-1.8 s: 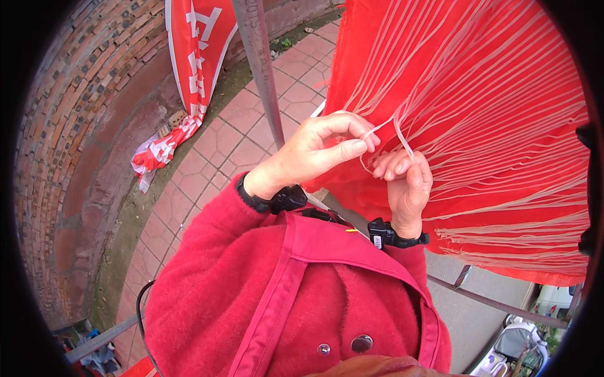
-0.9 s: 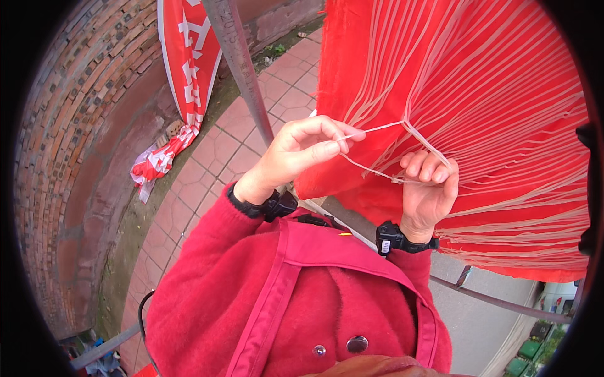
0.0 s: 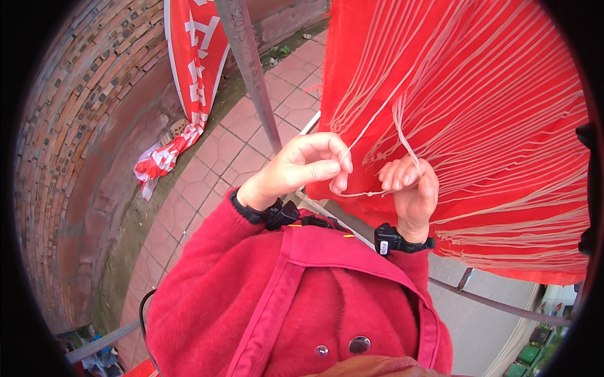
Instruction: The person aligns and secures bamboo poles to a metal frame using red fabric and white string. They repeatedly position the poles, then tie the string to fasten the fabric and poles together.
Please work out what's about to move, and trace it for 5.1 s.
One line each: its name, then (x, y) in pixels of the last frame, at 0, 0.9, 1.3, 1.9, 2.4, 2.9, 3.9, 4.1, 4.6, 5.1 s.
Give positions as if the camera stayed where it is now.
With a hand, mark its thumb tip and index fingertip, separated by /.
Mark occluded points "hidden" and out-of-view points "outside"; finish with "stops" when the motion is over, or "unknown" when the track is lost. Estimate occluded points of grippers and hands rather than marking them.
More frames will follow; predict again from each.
bunch of white strings: (404, 139) (389, 138) (377, 140) (389, 144) (396, 133) (399, 124) (411, 119) (411, 120) (394, 125) (388, 131)
white string with knotted end: (370, 123) (360, 108) (362, 113) hidden hidden hidden hidden hidden hidden hidden
white string: hidden hidden hidden hidden hidden (390, 135) (383, 102) (382, 105) (378, 119) hidden
left hand: (334, 166)/(342, 168) (346, 143)/(345, 129) (334, 146)/(337, 127) (375, 169)/(375, 161) (380, 163)/(377, 154) (382, 151)/(384, 146) (336, 130)/(344, 133) (333, 147)/(337, 149) (357, 147)/(358, 141) (367, 155)/(363, 149)
right hand: (429, 179)/(407, 183) (399, 168)/(376, 165) (370, 168)/(350, 163) (385, 174)/(375, 160) (394, 158)/(386, 150) (400, 153)/(390, 143) (420, 149)/(405, 143) (420, 149)/(405, 142) (396, 158)/(385, 147) (382, 161)/(377, 153)

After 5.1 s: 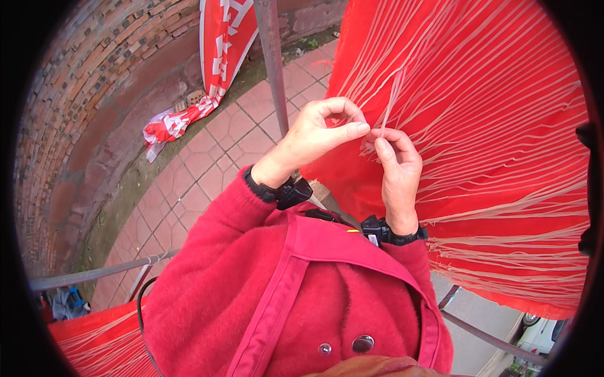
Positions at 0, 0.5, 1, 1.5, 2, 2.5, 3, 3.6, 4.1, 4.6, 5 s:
bunch of white strings: (388, 111) (389, 103) (396, 97) (411, 101) (422, 100) (412, 99) (405, 102) (403, 106) (405, 109) (398, 111) (392, 109)
pair of white strings: hidden hidden (387, 103) (380, 85) (378, 67) (379, 76) (378, 86) (378, 93) hidden hidden hidden
left hand: (364, 129)/(361, 124) (376, 125)/(374, 120) (375, 121)/(375, 121) (346, 102)/(351, 112) (317, 78)/(323, 91) (337, 101)/(346, 107) (355, 116)/(353, 106) (351, 122)/(352, 107) (387, 93)/(380, 75) (382, 137)/(385, 130) (379, 134)/(380, 126)
right hand: (378, 139)/(374, 131) (385, 132)/(385, 117) (393, 120)/(390, 113) (419, 127)/(410, 123) (432, 128)/(422, 130) (418, 132)/(409, 127) (406, 138)/(397, 132) (399, 140)/(392, 134) (404, 148)/(395, 141) (391, 140)/(386, 135) (385, 141)/(383, 134)

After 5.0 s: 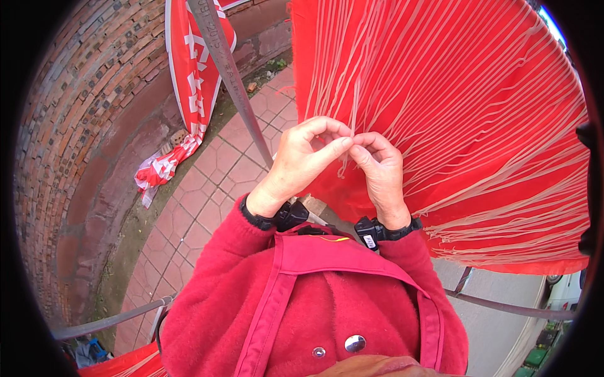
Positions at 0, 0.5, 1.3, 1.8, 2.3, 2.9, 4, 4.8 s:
bunch of white strings: (354, 115) (354, 116) (375, 109) (394, 105) (395, 102) (380, 100) (382, 105) (386, 107)
long white string: hidden hidden (327, 93) (312, 60) (305, 59) (386, 92) (412, 93) (171, 27)
left hand: (346, 141)/(346, 133) (344, 149)/(345, 133) (291, 120)/(298, 117) (242, 89)/(252, 80) (226, 110)/(237, 99) (366, 186)/(371, 176) (382, 255)/(386, 248) (89, 332)/(87, 331)
right hand: (354, 146)/(351, 140) (354, 142)/(355, 136) (389, 147)/(384, 146) (425, 152)/(417, 149) (427, 152)/(418, 147) (405, 153)/(397, 148) (399, 150)/(392, 147) (401, 156)/(395, 155)

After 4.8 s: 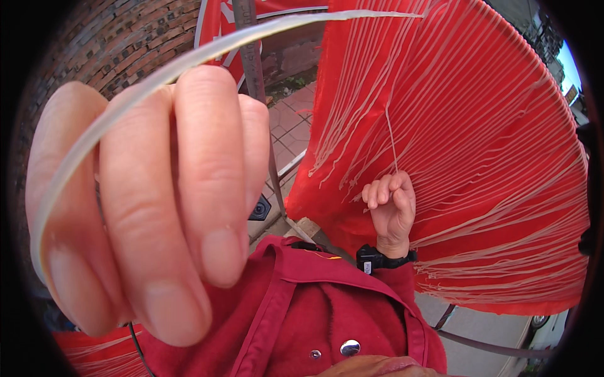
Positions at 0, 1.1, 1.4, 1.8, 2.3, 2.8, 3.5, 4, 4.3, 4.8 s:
bunch of white strings: (393, 141) (393, 143) (393, 143) (392, 144) (391, 147) (376, 156) hidden hidden hidden hidden
long white string: (226, 42) (380, 116) (379, 114) (377, 110) (371, 116) (363, 118) hidden hidden hidden hidden
long white string: hidden hidden hidden hidden hidden hidden (350, 121) (302, 90) (302, 96) (352, 123)
left hand: (97, 284)/(93, 284) (337, 191)/(340, 187) (337, 182)/(340, 177) (342, 164)/(345, 161) (336, 168)/(330, 166) (329, 189)/(328, 186) (319, 169)/(330, 167) (253, 128)/(274, 125) (264, 127)/(285, 122) (340, 158)/(339, 150)

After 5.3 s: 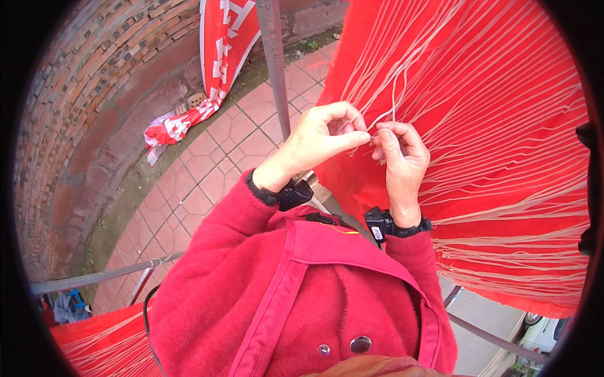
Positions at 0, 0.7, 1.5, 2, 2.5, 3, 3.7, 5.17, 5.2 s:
long white string: (382, 90) (379, 90) (367, 111) hidden hidden hidden hidden hidden hidden
white string: (394, 99) (414, 115) hidden hidden hidden hidden hidden hidden hidden
small bundle of white strings: hidden hidden (383, 120) (383, 120) (389, 118) (389, 136) (409, 135) (396, 147) (396, 146)
left hand: (366, 139)/(360, 131) (343, 127)/(338, 120) (338, 115)/(336, 100) (366, 132)/(368, 110) (377, 120)/(375, 113) (378, 143)/(378, 138) (332, 136)/(338, 135) (373, 160)/(376, 154) (372, 160)/(376, 153)
right hand: (381, 132)/(380, 127) (396, 186)/(388, 178) (336, 184)/(334, 168) (376, 160)/(385, 136) (378, 156)/(385, 133) (378, 152)/(377, 140) (401, 159)/(399, 157) (375, 170)/(377, 166) (376, 170)/(378, 165)

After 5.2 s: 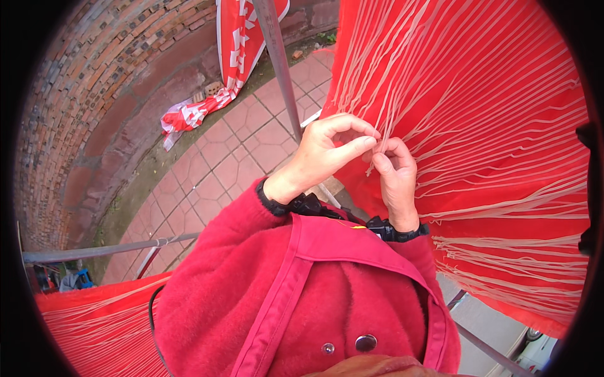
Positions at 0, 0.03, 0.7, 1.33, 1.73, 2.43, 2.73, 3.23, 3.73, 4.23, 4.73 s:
small bundle of white strings: (388, 127) (388, 126) (408, 120) (381, 120) (401, 124) (383, 136) (386, 129) (407, 125) (412, 127) (394, 123) hidden
white string: hidden hidden hidden hidden (367, 94) (371, 111) hidden hidden hidden hidden hidden
white string: hidden hidden hidden hidden hidden hidden hidden (383, 101) (362, 92) (377, 112) hidden
left hand: (368, 143)/(372, 137) (368, 143)/(372, 136) (332, 109)/(337, 102) (366, 138)/(367, 128) (335, 110)/(345, 114) (362, 145)/(367, 133) (376, 141)/(378, 135) (357, 119)/(359, 117) (334, 109)/(336, 103) (363, 140)/(366, 121) (379, 121)/(385, 105)
right hand: (372, 154)/(375, 151) (373, 154)/(376, 150) (408, 155)/(404, 151) (363, 146)/(361, 140) (393, 156)/(386, 150) (378, 158)/(369, 152) (372, 152)/(366, 149) (407, 153)/(394, 150) (415, 168)/(401, 167) (346, 160)/(339, 157) (398, 142)/(415, 121)

